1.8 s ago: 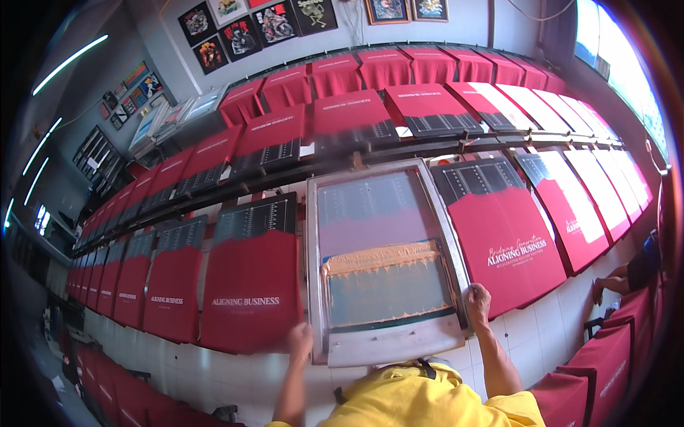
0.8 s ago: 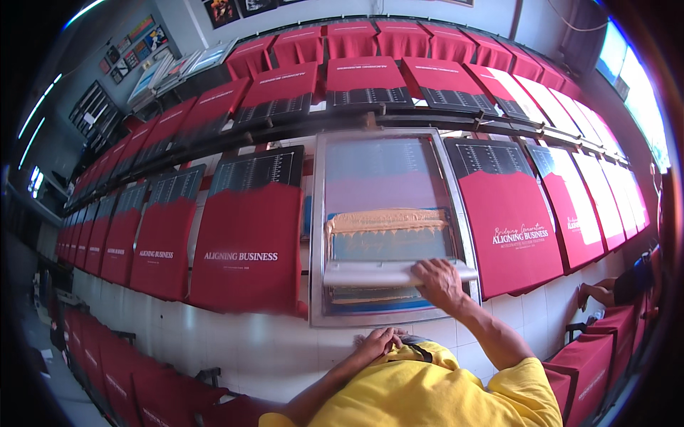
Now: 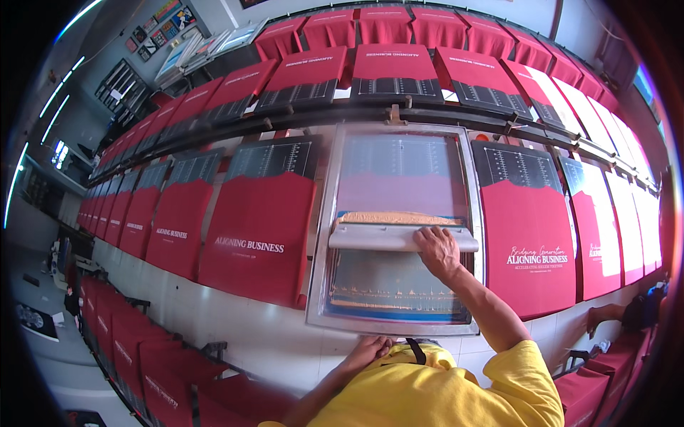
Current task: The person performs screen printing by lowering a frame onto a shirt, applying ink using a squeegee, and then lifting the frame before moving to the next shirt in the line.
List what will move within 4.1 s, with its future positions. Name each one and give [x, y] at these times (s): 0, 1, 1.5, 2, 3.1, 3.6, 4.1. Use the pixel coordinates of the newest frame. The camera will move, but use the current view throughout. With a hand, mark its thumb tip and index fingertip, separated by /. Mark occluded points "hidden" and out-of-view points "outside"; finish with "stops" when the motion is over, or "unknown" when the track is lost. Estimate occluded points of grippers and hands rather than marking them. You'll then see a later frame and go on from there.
metal-handled squeegee: [402, 239] [400, 302] [397, 299] [394, 314] [392, 319] [398, 237] [395, 305]
left hand: [386, 334]/[392, 345] [385, 333]/[390, 343] [339, 309]/[347, 292] [335, 314]/[344, 302] [333, 314]/[343, 303] [343, 238]/[350, 232] [338, 309]/[347, 297]
right hand: [423, 245]/[419, 238] [417, 315]/[416, 302] [442, 314]/[440, 297] [439, 329]/[439, 315] [440, 328]/[439, 313] [445, 247]/[445, 240] [440, 321]/[439, 307]

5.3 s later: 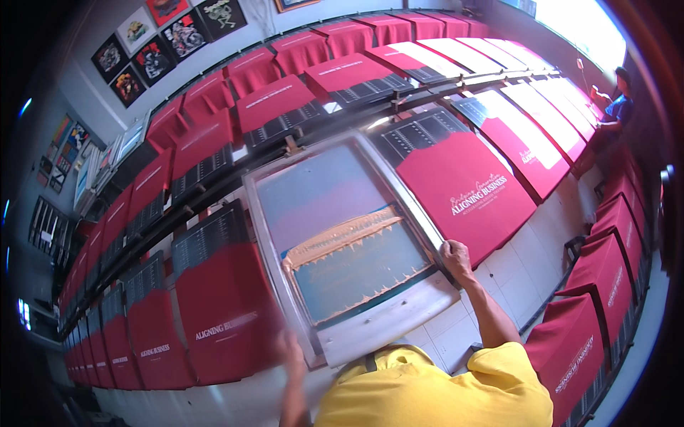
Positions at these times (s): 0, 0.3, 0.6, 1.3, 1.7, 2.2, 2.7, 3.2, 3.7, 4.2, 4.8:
aluminium screen printing frame: [340, 239] [320, 245] [259, 279] [227, 289] [225, 292] stops
metal-handled squeegee: [389, 318] [373, 333] [310, 359] [271, 359] [270, 361] [269, 362] [262, 359] [235, 313] [237, 298] [230, 296] [261, 356]
left hand: [287, 329]/[292, 332] [268, 340]/[271, 336] [220, 361]/[226, 362] [197, 357]/[203, 358] [196, 359]/[202, 361] [197, 360]/[200, 360] [267, 394]/[277, 396] [264, 381]/[278, 385] [261, 386]/[267, 395] [259, 383]/[262, 392] [240, 390]/[244, 388]
right hand: [444, 242]/[444, 249] [440, 255]/[437, 262] [376, 294]/[374, 295] [325, 307]/[326, 303] [323, 308]/[324, 306] [318, 314]/[319, 308] [275, 373]/[261, 360] [246, 319]/[235, 312] [248, 301]/[240, 296] [233, 299]/[237, 289] [266, 360]/[260, 354]

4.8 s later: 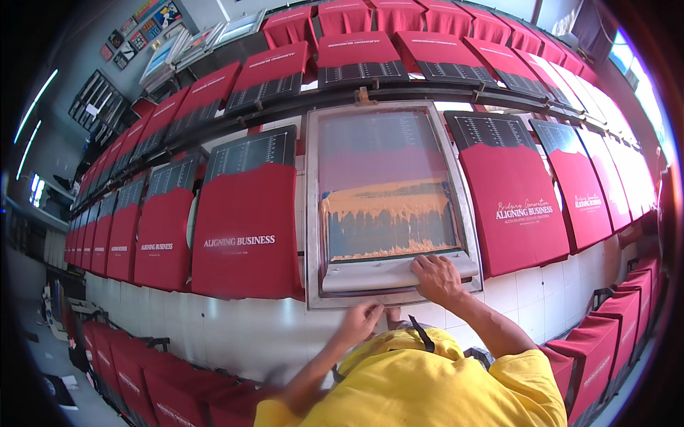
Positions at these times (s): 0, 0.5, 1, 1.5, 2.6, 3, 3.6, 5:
aluminium screen printing frame: [387, 196] [387, 196] [387, 196] [387, 196] [387, 196] [387, 196] [385, 192] [253, 211]
metal-handled squeegee: [398, 274] [394, 265] [389, 247] [389, 245] [391, 262] [394, 283] [394, 294] [265, 292]
left hand: [381, 309]/[382, 308] [335, 279]/[342, 262] [332, 262]/[340, 244] [329, 257]/[337, 240] [330, 271]/[339, 255] [338, 302]/[345, 280] [303, 268]/[301, 267] [199, 268]/[204, 269]
right hand: [422, 277]/[417, 269] [447, 270]/[445, 261] [445, 250]/[441, 243] [446, 249]/[441, 238] [447, 264]/[443, 254] [429, 302]/[439, 275] [475, 240]/[474, 240] [344, 257]/[346, 267]

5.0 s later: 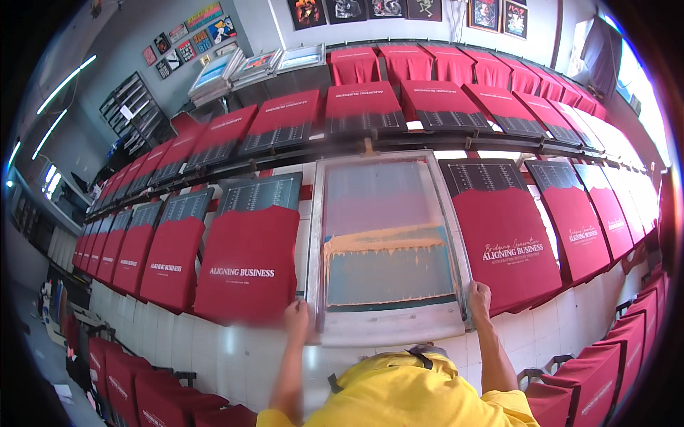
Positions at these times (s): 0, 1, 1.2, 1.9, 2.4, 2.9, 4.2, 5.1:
metal-handled squeegee: [393, 323] [386, 323] [385, 323] [388, 315] [385, 254] [384, 245] [385, 322] [384, 324]
left hand: [302, 300]/[305, 303] [299, 298]/[299, 300] [308, 319]/[311, 319] [375, 341]/[379, 350] [374, 343]/[379, 354] [372, 345]/[378, 354] [333, 329]/[340, 316] [327, 333]/[335, 318]
right hand: [474, 282]/[472, 291] [463, 282]/[465, 282] [425, 318]/[427, 297] [414, 322]/[411, 310] [407, 262]/[403, 252] [403, 249]/[402, 242] [436, 325]/[433, 315] [434, 329]/[430, 315]

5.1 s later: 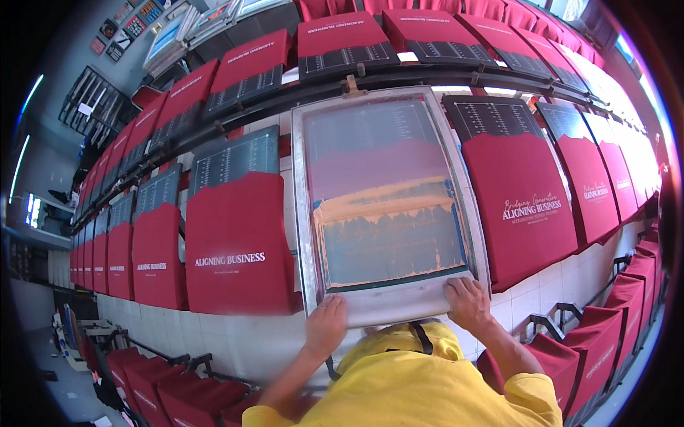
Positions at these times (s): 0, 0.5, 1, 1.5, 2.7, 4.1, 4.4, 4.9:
aluminium screen printing frame: [383, 196] [383, 196] [383, 196] [383, 196] [361, 195] [242, 219] [243, 219] [238, 223]
metal-handled squeegee: [398, 301] [386, 220] [399, 288] [405, 301] [380, 309] [256, 306] [257, 305] [241, 311]
left hand: [336, 316]/[342, 299] [328, 234]/[330, 227] [335, 301]/[342, 288] [352, 323]/[351, 302] [277, 282]/[281, 278] [192, 284]/[198, 288] [193, 283]/[198, 285] [222, 336]/[231, 338]
right hand: [452, 301]/[448, 287] [441, 221]/[439, 211] [454, 287]/[451, 280] [434, 312]/[445, 288] [477, 254]/[473, 261] [337, 270]/[339, 275] [332, 267]/[335, 272] [257, 332]/[244, 312]

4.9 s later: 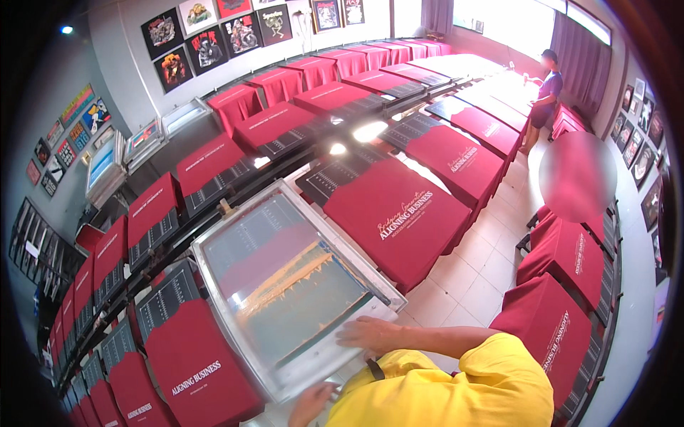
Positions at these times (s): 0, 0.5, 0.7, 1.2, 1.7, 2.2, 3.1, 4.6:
metal-handled squeegee: [335, 347] [327, 329] [304, 300] [295, 293] [294, 286] [322, 321] [330, 341] [299, 302]
left hand: [329, 387]/[336, 387] [345, 361]/[361, 360] [346, 361]/[360, 362] [346, 364]/[358, 369] [345, 363]/[356, 367] [346, 362]/[357, 367] [292, 374]/[289, 360] [262, 334]/[262, 326]
right hand: [362, 356]/[341, 343] [349, 328]/[339, 318] [324, 300]/[316, 290] [314, 289]/[307, 284] [312, 286]/[305, 275] [343, 320]/[336, 309] [375, 319]/[367, 313] [341, 284]/[336, 277]

